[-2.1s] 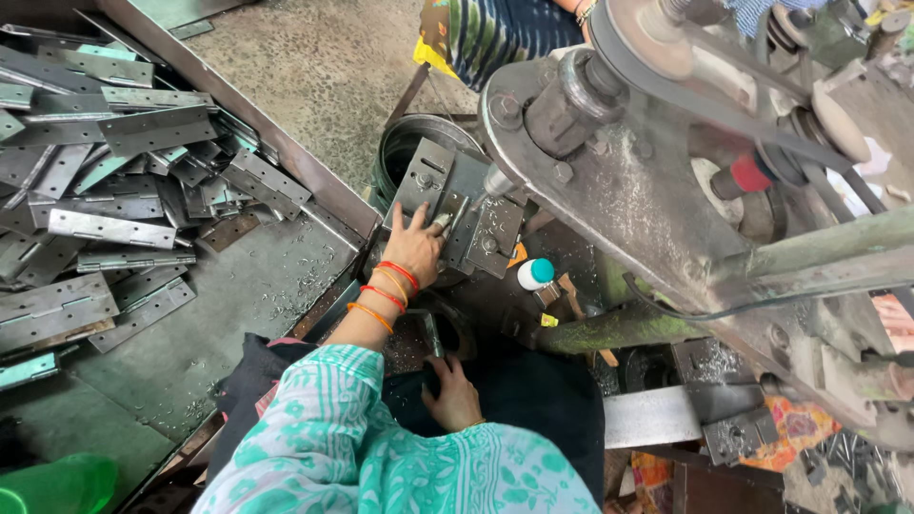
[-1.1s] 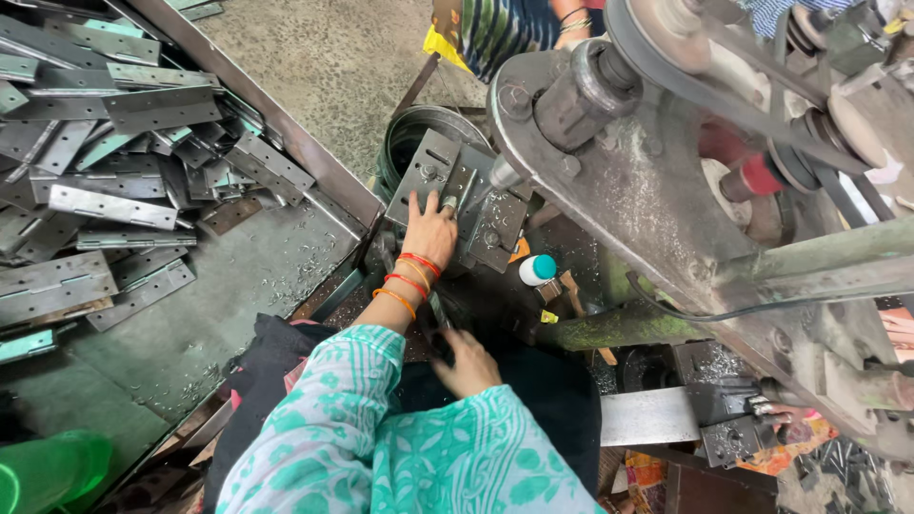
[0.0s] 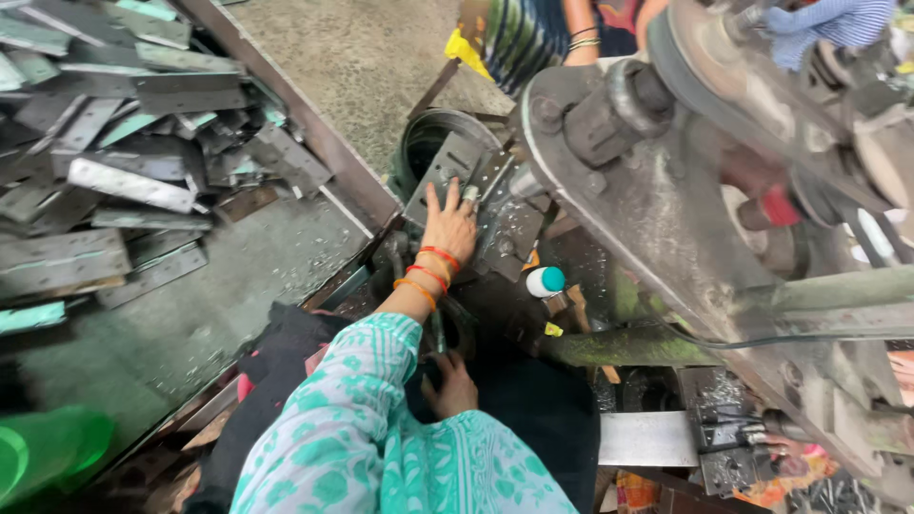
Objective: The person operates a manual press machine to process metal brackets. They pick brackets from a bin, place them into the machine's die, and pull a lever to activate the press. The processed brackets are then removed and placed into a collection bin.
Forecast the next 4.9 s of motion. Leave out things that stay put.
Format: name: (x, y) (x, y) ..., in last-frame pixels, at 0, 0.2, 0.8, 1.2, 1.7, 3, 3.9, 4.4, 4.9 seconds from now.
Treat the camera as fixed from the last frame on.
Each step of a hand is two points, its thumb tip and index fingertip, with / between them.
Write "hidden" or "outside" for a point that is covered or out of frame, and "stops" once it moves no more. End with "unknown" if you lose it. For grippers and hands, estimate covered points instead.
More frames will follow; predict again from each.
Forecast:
metal crank lever with black grip: (437, 331) (448, 326) (430, 306) (419, 307) (424, 307) (436, 298) (450, 300) (445, 293) (451, 304)
grey steel hinge: hidden hidden hidden hidden (50, 274) (290, 220) (462, 227) (482, 206) (484, 208)
long dark steel hinge: (60, 264) (60, 264) (60, 264) (78, 296) (80, 279) (37, 258) stops
left hand: (474, 224)/(473, 203) (473, 216)/(472, 202) (161, 262)/(146, 245) (52, 285)/outside (79, 294)/(26, 292) (302, 242)/(277, 216) (430, 281)/(461, 261) (438, 253)/(470, 235) (450, 239)/(461, 220)
right hand: (423, 381)/(431, 355) (437, 375)/(445, 346) (454, 357)/(458, 335) (452, 360)/(455, 336) (453, 362)/(455, 339) (445, 354)/(451, 331) (443, 353)/(448, 325) (442, 358)/(448, 328) (443, 362)/(454, 329)

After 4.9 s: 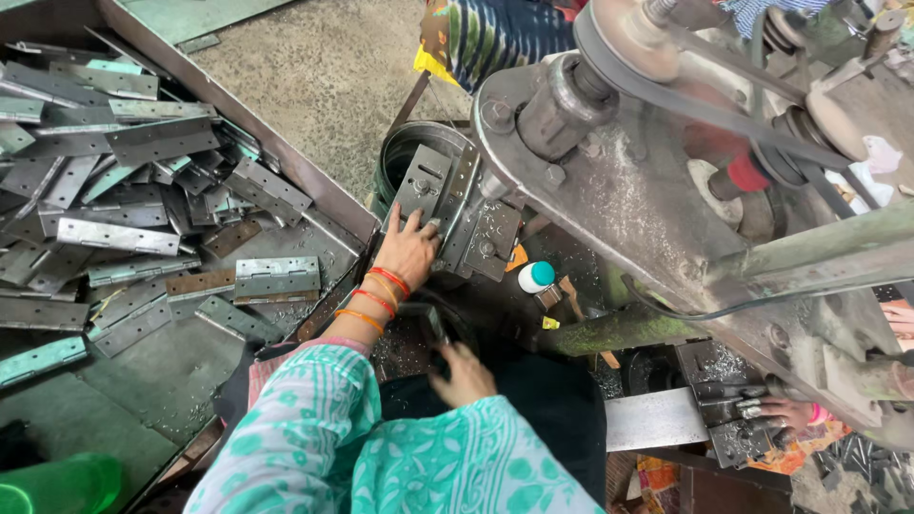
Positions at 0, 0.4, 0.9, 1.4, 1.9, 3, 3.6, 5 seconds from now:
metal crank lever with black grip: (433, 320) (421, 337) (417, 313) (415, 318) (414, 349) (422, 339) (384, 301) (420, 318)
grey steel hinge: (457, 221) (451, 204) (447, 197) (449, 192) (447, 190) (440, 244) (474, 271) (435, 225)
left hand: (426, 256)/(435, 236) (431, 242)/(431, 230) (431, 234)/(432, 218) (432, 242)/(433, 220) (434, 232)/(435, 212) (444, 285)/(441, 274) (462, 260)/(461, 243) (426, 263)/(427, 249)
right hand: (431, 378)/(439, 344) (416, 398)/(420, 361) (423, 367)/(428, 339) (415, 374)/(422, 344) (404, 406)/(408, 377) (433, 368)/(436, 346) (496, 307)/(507, 287) (422, 374)/(437, 328)

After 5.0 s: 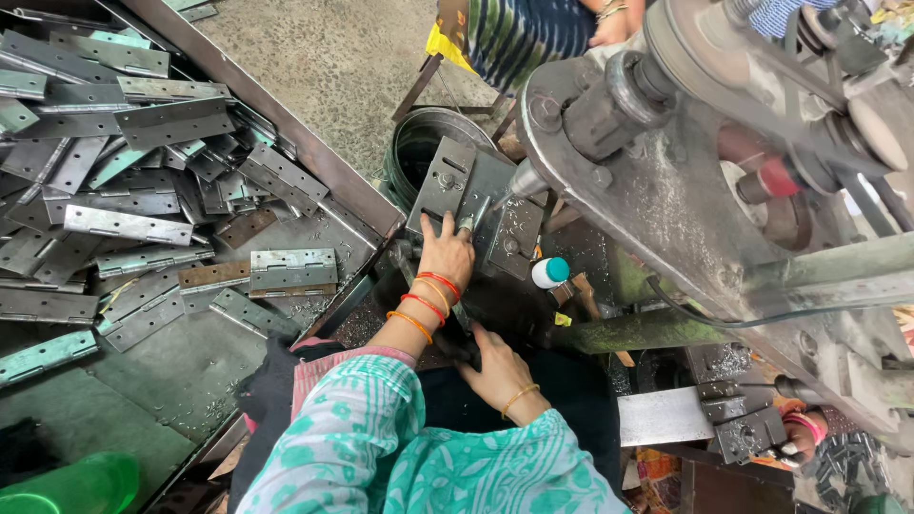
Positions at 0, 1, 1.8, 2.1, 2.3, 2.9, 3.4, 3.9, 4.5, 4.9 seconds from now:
metal crank lever with black grip: (460, 311) (453, 323) (447, 308) (442, 337) (457, 323) (431, 299) (436, 298) (450, 295) (454, 295) (447, 313)
grey steel hinge: (478, 218) (482, 197) (482, 180) (485, 182) (486, 181) (486, 181) (486, 181) (486, 181) hidden hidden
shiny silver hinge: (293, 268) (293, 268) (293, 268) (293, 268) (293, 268) (305, 269) (317, 258) (367, 247) (493, 208) (482, 195)
left hand: (464, 256)/(464, 242) (465, 237)/(460, 234) (466, 228)/(457, 216) (472, 222)/(467, 201) (447, 210)/(445, 193) (281, 261)/(275, 243) (308, 271)/(293, 239) (335, 241)/(362, 212) (448, 256)/(450, 239) (444, 247)/(442, 237)
right hand: (462, 366)/(476, 321) (450, 381)/(457, 347) (454, 362)/(457, 331) (430, 391)/(435, 361) (456, 371)/(464, 340) (460, 353)/(461, 332) (462, 347)/(463, 328) (457, 345)/(459, 326) (454, 345)/(459, 322) (446, 374)/(450, 341)

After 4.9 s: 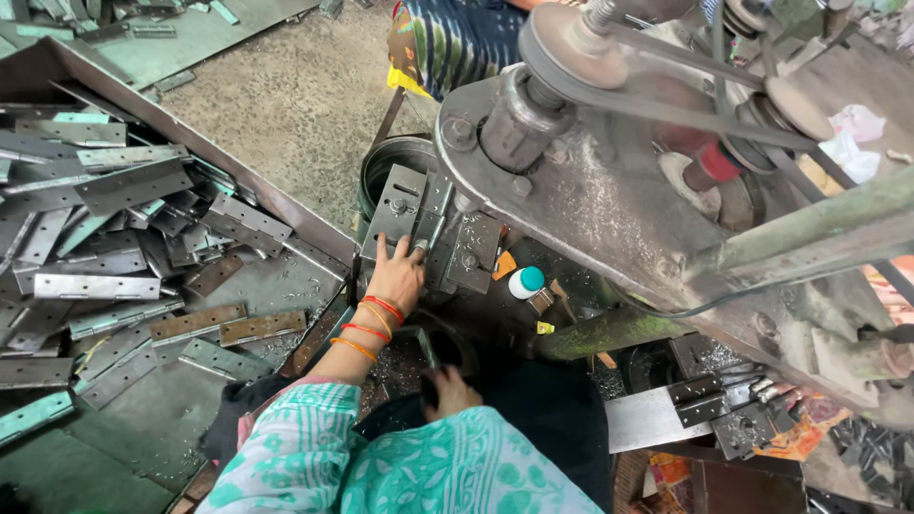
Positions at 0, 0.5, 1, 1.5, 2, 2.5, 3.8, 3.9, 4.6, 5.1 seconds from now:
metal crank lever with black grip: (424, 343) (420, 340) (421, 351) (412, 362) (413, 353) (417, 363) (420, 323) (420, 323) (420, 323) (424, 334)
shiny silver hinge: (436, 226) (425, 233) (425, 228) (425, 220) (425, 214) (431, 211) (435, 273) (439, 267) (433, 246) (435, 240)
left hand: (417, 277)/(415, 267) (421, 265)/(417, 258) (423, 263)/(419, 257) (427, 255)/(423, 246) (425, 252)/(422, 236) (426, 248)/(424, 228) (393, 253)/(394, 240) (398, 252)/(408, 231) (415, 287)/(422, 259) (411, 277)/(420, 257)
right hand: (424, 404)/(428, 370) (425, 395)/(428, 365) (415, 403)/(420, 369) (405, 418)/(410, 385) (415, 407)/(419, 376) (413, 423)/(417, 389) (456, 301)/(471, 279) (467, 286)/(475, 273) (429, 358)/(440, 326) (425, 393)/(429, 357)

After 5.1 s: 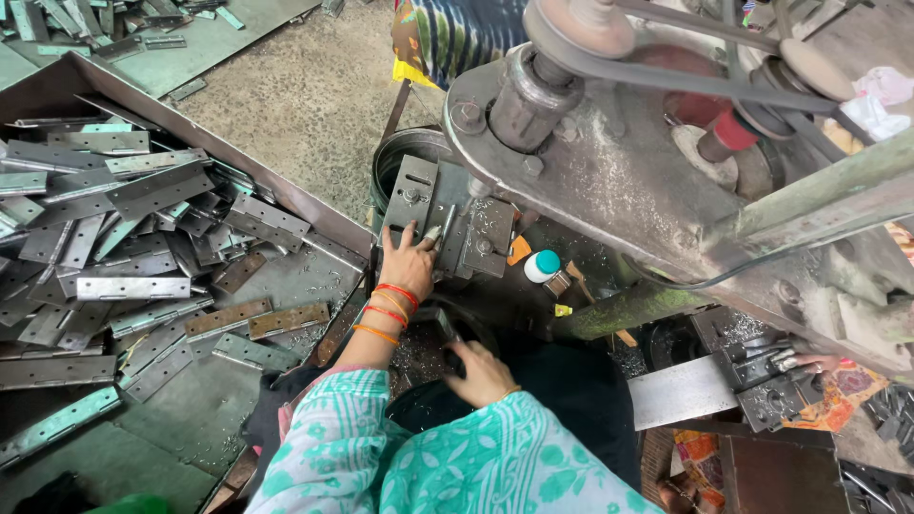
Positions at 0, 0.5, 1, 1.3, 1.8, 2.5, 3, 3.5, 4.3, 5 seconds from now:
metal crank lever with black grip: (443, 323) (443, 334) (439, 352) (436, 330) (440, 337) (437, 356) (433, 312) (434, 312) (431, 311) (428, 302)
shiny silver hinge: (447, 228) (443, 222) (441, 222) (435, 216) (438, 198) (437, 203) (453, 201) stops
rusty brown hinge: (288, 320) (288, 320) (288, 320) (288, 320) (288, 320) (288, 320) (288, 320) (290, 315) (295, 334) (316, 258)
left hand: (426, 268)/(433, 248) (428, 261)/(430, 254) (434, 255)/(435, 238) (432, 252)/(431, 240) (437, 250)/(437, 232) (441, 244)/(436, 227) (301, 291)/(303, 263) (294, 319)/(299, 300) (292, 331)/(301, 311) (307, 248)/(295, 233)
right hand: (448, 378)/(450, 344) (444, 401)/(442, 364) (434, 411)/(438, 377) (443, 383)/(444, 354) (438, 398)/(440, 369) (436, 409)/(438, 377) (457, 360)/(459, 339) (454, 363)/(456, 343) (454, 362)/(455, 342) (447, 350)/(449, 329)

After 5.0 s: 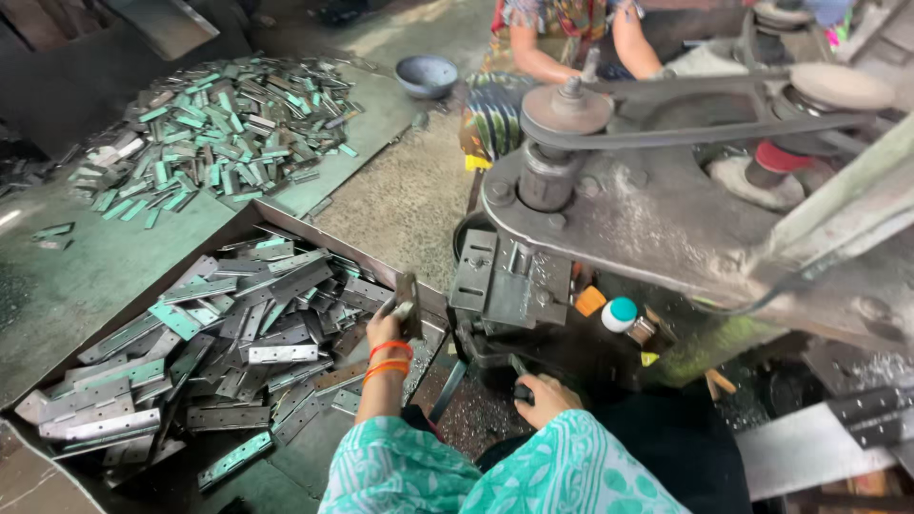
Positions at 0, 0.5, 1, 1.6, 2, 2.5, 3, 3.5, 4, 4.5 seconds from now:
metal crank lever with black grip: (503, 360) (519, 362) (519, 362) (526, 367) (522, 385) (517, 386) (518, 374) stops
rusty brown hinge: (407, 304) (555, 284) (544, 259) (547, 253) (545, 256) (539, 264) (540, 259) (541, 257) (536, 254) (532, 254)
left hand: (404, 308)/(396, 296) (515, 349)/(512, 311) (514, 319)/(515, 309) (511, 312)/(508, 305) (513, 305)/(512, 297) (511, 304)/(514, 289) (517, 314)/(515, 301) (511, 316)/(519, 296) (524, 303)/(518, 285) (518, 306)/(519, 292)
right hand: (518, 405)/(521, 386) (521, 408)/(524, 385) (523, 417)/(526, 391) (531, 433)/(534, 397) (523, 458)/(525, 419) (521, 455)/(525, 419) (523, 436)/(527, 406) (522, 433)/(525, 403) stops

